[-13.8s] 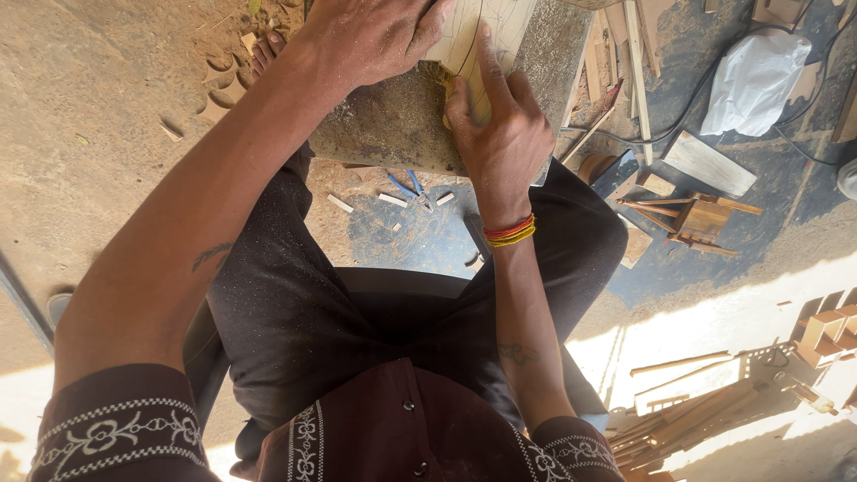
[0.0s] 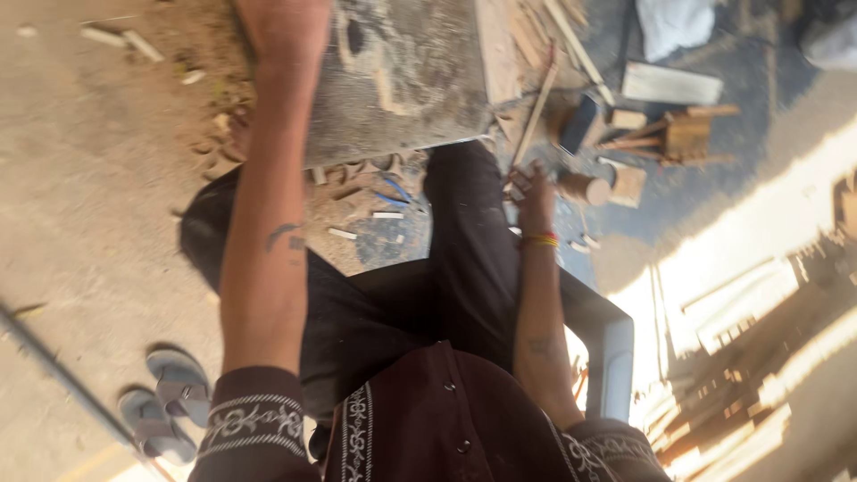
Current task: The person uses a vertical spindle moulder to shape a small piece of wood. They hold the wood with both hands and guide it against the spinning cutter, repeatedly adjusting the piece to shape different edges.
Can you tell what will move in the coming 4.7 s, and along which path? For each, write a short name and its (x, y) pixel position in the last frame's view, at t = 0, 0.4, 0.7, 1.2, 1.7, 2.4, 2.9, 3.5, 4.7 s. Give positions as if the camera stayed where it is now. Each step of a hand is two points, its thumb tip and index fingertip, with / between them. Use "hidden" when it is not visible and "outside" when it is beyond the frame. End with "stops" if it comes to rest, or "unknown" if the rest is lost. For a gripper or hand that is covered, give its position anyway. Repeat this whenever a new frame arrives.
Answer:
pale wooden board with curved cut: hidden outside (250, 25) (287, 27) (306, 105) (329, 113) (360, 122) (281, 69) outside
right hand: (541, 150)/(526, 151) (572, 117)/(559, 116) (454, 117)/(443, 109) (382, 100)/(381, 77) (365, 157)/(364, 88) (371, 126)/(367, 104) (386, 106)/(386, 90) (388, 63)/(391, 34) (377, 42)/(386, 24)

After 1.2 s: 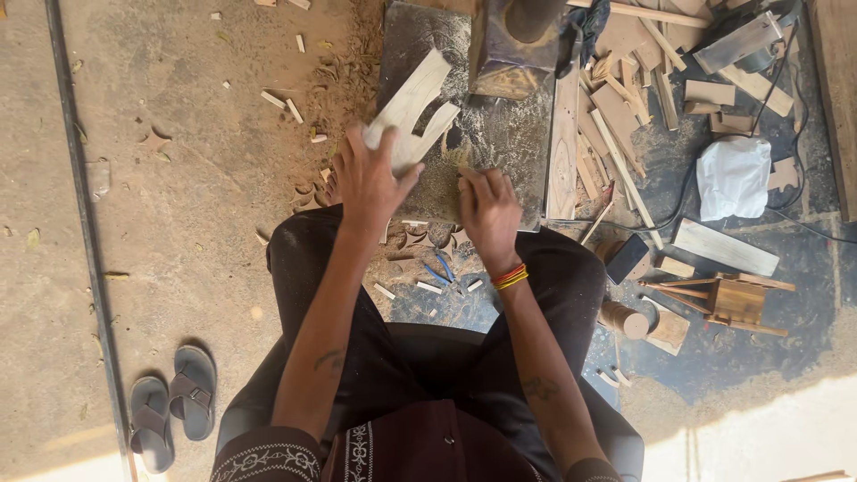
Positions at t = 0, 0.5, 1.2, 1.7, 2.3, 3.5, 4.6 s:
pale wooden board with curved cut: (406, 118) (400, 172) (415, 182) (435, 196) (390, 144) (395, 94) (401, 89)
left hand: (416, 169)/(391, 132) (418, 217)/(384, 183) (431, 215)/(415, 177) (432, 185)/(425, 144) (408, 170)/(399, 115) (450, 140)/(453, 96) (456, 141)/(461, 111)
right hand: (458, 185)/(463, 168) (432, 222)/(448, 171) (444, 200)/(446, 183) (460, 189)/(464, 178) (472, 159)/(480, 140) (468, 143)/(478, 133) (468, 141)/(481, 128)

